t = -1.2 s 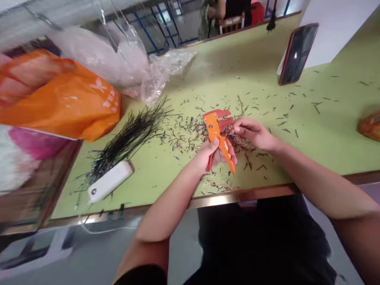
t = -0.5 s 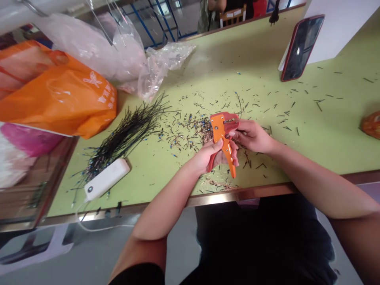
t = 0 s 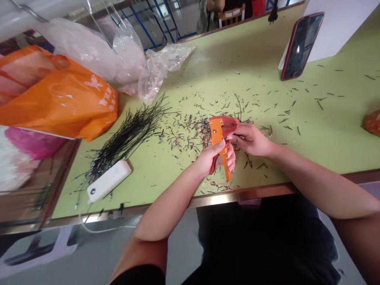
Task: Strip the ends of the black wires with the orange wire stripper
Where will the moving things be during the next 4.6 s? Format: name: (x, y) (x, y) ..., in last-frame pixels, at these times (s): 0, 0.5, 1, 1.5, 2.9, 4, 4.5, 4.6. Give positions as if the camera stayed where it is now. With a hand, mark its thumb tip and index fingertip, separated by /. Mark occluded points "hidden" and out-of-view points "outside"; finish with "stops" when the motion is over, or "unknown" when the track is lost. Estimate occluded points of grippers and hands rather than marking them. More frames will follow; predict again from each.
orange wire stripper: (220, 141) (219, 139) (214, 135) (216, 133) (220, 136) (188, 125) (215, 135) (217, 137)
black wire: (240, 114) (241, 113) (239, 110) (244, 106) (244, 104) (253, 105) (241, 109) (241, 110)
left hand: (225, 140)/(227, 158) (208, 127)/(224, 154) (204, 122)/(223, 149) (212, 128)/(227, 145) (220, 130)/(226, 151) (185, 117)/(200, 131) (211, 128)/(226, 146) (212, 129)/(228, 149)
right hand: (226, 139)/(225, 143) (227, 135)/(224, 139) (232, 127)/(230, 132) (237, 121)/(237, 119) (239, 122)/(240, 121) (252, 108)/(258, 106) (234, 126)/(236, 126) (231, 129)/(234, 129)

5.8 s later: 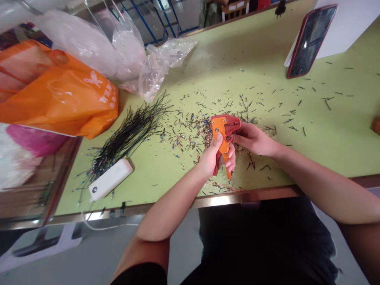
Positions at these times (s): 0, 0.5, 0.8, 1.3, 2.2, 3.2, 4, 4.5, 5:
black wire: (246, 113) (250, 106) (252, 102) (252, 106) (251, 110) (250, 112) (252, 102) stops
left hand: (219, 130)/(228, 157) (218, 126)/(224, 151) (222, 130)/(230, 150) (215, 128)/(231, 151) (215, 129)/(233, 155) (220, 132)/(229, 157) (221, 132)/(233, 152) (227, 138)/(235, 153) (232, 138)/(234, 158)

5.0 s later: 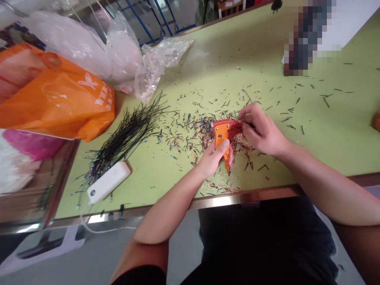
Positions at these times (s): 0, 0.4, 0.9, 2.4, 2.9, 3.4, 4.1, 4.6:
black wire: (250, 102) (244, 111) (242, 111) (234, 116) (234, 113) (238, 113) stops
left hand: (228, 139)/(231, 158) (223, 132)/(226, 157) (212, 128)/(223, 157) (211, 130)/(228, 161) (208, 127)/(227, 156) (208, 126)/(227, 156) (210, 126)/(223, 158) (210, 126)/(220, 156)
right hand: (242, 127)/(242, 122) (237, 121)/(244, 131) (246, 112)/(251, 127) (229, 140)/(229, 147) (232, 138)/(236, 145) (234, 137)/(229, 143) (231, 137)/(226, 143) (230, 134)/(227, 138)

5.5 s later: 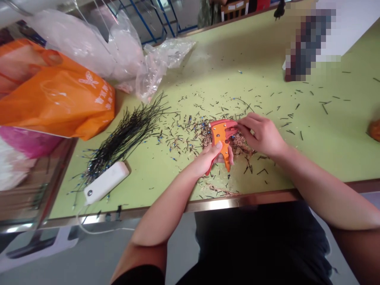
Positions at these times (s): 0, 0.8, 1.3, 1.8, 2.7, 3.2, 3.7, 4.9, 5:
orange wire stripper: (221, 142) (220, 141) (220, 142) (220, 143) (220, 144) (222, 142) (220, 141) (212, 139) (212, 139)
black wire: (248, 108) (246, 109) (248, 111) (245, 112) (238, 118) (235, 118) stops
left hand: (220, 141)/(230, 155) (217, 137)/(228, 154) (221, 138)/(227, 157) (224, 136)/(226, 159) (219, 130)/(226, 160) (216, 132)/(237, 146) (217, 134)/(231, 146) (210, 130)/(220, 157) (210, 130)/(219, 157)
right hand: (239, 126)/(237, 131) (239, 127)/(239, 133) (240, 129)/(245, 136) (240, 128)/(245, 135) (238, 123)/(242, 134) (232, 137)/(229, 128) (231, 140)/(223, 125) (239, 123)/(236, 139) (239, 122)/(237, 139)

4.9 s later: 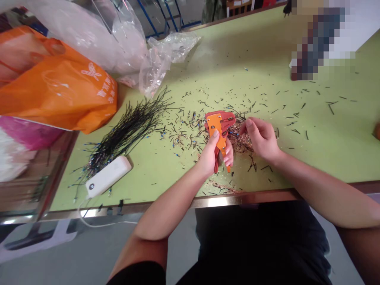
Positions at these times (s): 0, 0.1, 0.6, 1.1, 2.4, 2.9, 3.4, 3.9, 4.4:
orange wire stripper: (218, 136) (218, 136) (217, 135) (195, 125) (221, 135) (220, 137) (220, 137) (221, 139) (215, 135)
black wire: (241, 117) (241, 117) (247, 117) (268, 95) (236, 141) (233, 145) (231, 145) stops
left hand: (217, 127)/(225, 154) (217, 126)/(224, 155) (207, 124)/(225, 156) (189, 114)/(205, 137) (216, 139)/(233, 131) (212, 137)/(233, 140) (211, 132)/(236, 137) (214, 133)/(228, 156) (208, 125)/(223, 152)
right hand: (247, 120)/(242, 136) (247, 119)/(243, 136) (253, 117)/(254, 138) (282, 89)/(278, 116) (235, 145)/(246, 156) (231, 150)/(240, 159) (230, 151)/(237, 161) (231, 151)/(237, 162) (234, 146)/(244, 157)

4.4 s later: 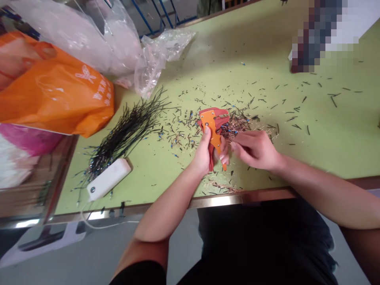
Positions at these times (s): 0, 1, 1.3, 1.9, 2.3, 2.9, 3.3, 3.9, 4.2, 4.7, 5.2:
orange wire stripper: (213, 134) (223, 140) (226, 142) (226, 141) (222, 140) (223, 133) (222, 135) (220, 136) stops
black wire: (229, 141) (244, 123) (246, 123) (243, 121) (241, 120) (244, 114) (241, 119) stops
left hand: (204, 124)/(222, 151) (214, 135)/(237, 153) (217, 136)/(239, 154) (219, 138)/(237, 151) (217, 134)/(233, 147) (222, 136)/(233, 139) (221, 136)/(233, 143) (224, 139)/(230, 145) (228, 140)/(229, 148) (228, 135)/(226, 150) (224, 129)/(225, 150)
right hand: (231, 145)/(242, 156) (251, 121)/(255, 135) (246, 122)/(250, 135) (243, 119)/(244, 124) (242, 118)/(242, 125) (247, 112)/(244, 124) (244, 118)/(242, 130) (240, 118)/(242, 130) stops

